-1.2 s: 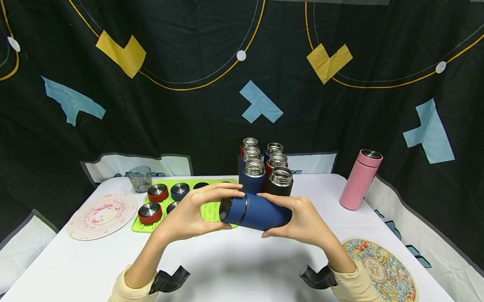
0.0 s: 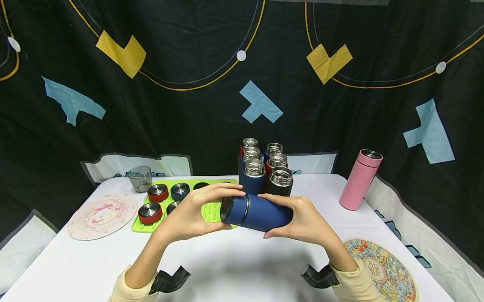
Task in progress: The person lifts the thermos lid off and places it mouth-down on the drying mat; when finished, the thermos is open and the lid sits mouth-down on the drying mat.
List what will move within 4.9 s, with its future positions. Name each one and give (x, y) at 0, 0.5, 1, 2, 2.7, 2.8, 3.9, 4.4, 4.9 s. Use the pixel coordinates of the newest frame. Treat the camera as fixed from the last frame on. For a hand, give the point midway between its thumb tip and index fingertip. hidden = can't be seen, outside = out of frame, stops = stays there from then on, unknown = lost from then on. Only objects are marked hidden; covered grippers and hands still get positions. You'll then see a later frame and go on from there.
navy blue thermos body: (275, 216) (277, 212) (277, 215) (279, 203) (314, 183) (317, 179) (302, 172) (297, 172) (296, 173)
navy blue thermos lid: (234, 210) (234, 203) (235, 207) (223, 194) (209, 202) (207, 203) (203, 210) stops
left hand: (231, 210) (231, 203) (231, 208) (220, 193) (208, 202) (207, 203) (203, 208) (202, 206) (202, 212)
right hand: (254, 215) (255, 211) (256, 214) (267, 202) (306, 177) (310, 171) (299, 165) (292, 166) (292, 170)

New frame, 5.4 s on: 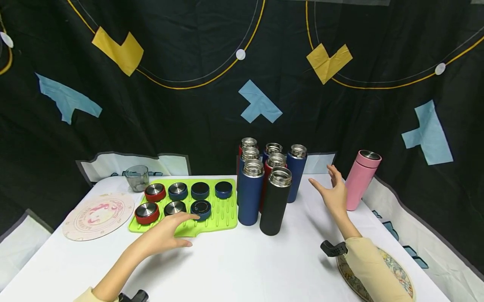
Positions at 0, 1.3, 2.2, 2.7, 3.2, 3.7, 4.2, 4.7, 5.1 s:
pink thermos body: (357, 185) (357, 185) (359, 187) (349, 190) (333, 206) (302, 224) (269, 221) (255, 220) (259, 230)
pink thermos lid with steel top: (368, 159) (368, 159) (373, 160) (361, 159) (343, 166) (301, 181) (258, 181) (232, 186) (222, 207)
right hand: (313, 172) (356, 176) (357, 178) (349, 181) (332, 193) (298, 210) (262, 208) (242, 209) (240, 222)

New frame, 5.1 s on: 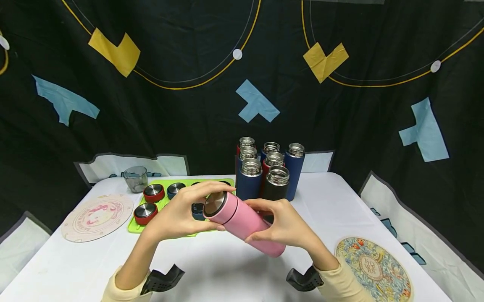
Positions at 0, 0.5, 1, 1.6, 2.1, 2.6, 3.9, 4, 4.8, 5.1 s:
pink thermos body: (256, 229) (259, 227) (258, 223) (262, 231) (264, 226) (261, 218) (264, 215) stops
left hand: (223, 208) (222, 205) (221, 200) (222, 214) (222, 212) (223, 201) (224, 201) (225, 205) (222, 198) (225, 205)
right hand: (238, 221) (239, 218) (238, 217) (241, 223) (243, 222) (243, 218) (246, 215) stops

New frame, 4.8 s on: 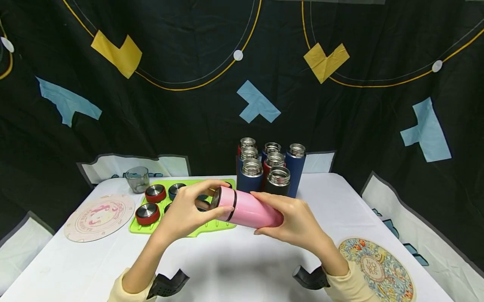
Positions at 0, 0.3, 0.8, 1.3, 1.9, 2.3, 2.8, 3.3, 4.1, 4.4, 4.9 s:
pink thermos body: (265, 213) (267, 216) (267, 216) (269, 218) (269, 216) (271, 218) (271, 218) (273, 220) (283, 209) (304, 201) (315, 187)
pink thermos lid with steel top: (223, 202) (224, 204) (225, 205) (225, 209) (225, 203) (226, 206) (225, 205) (227, 207) (217, 197) (214, 197) (218, 200)
left hand: (223, 198) (226, 204) (223, 204) (222, 210) (222, 201) (222, 205) (222, 203) (224, 207) (214, 196) (213, 196) (219, 201)
right hand: (248, 214) (249, 216) (250, 215) (252, 218) (251, 216) (252, 216) (252, 216) (253, 216) (273, 205) (297, 196) (312, 183)

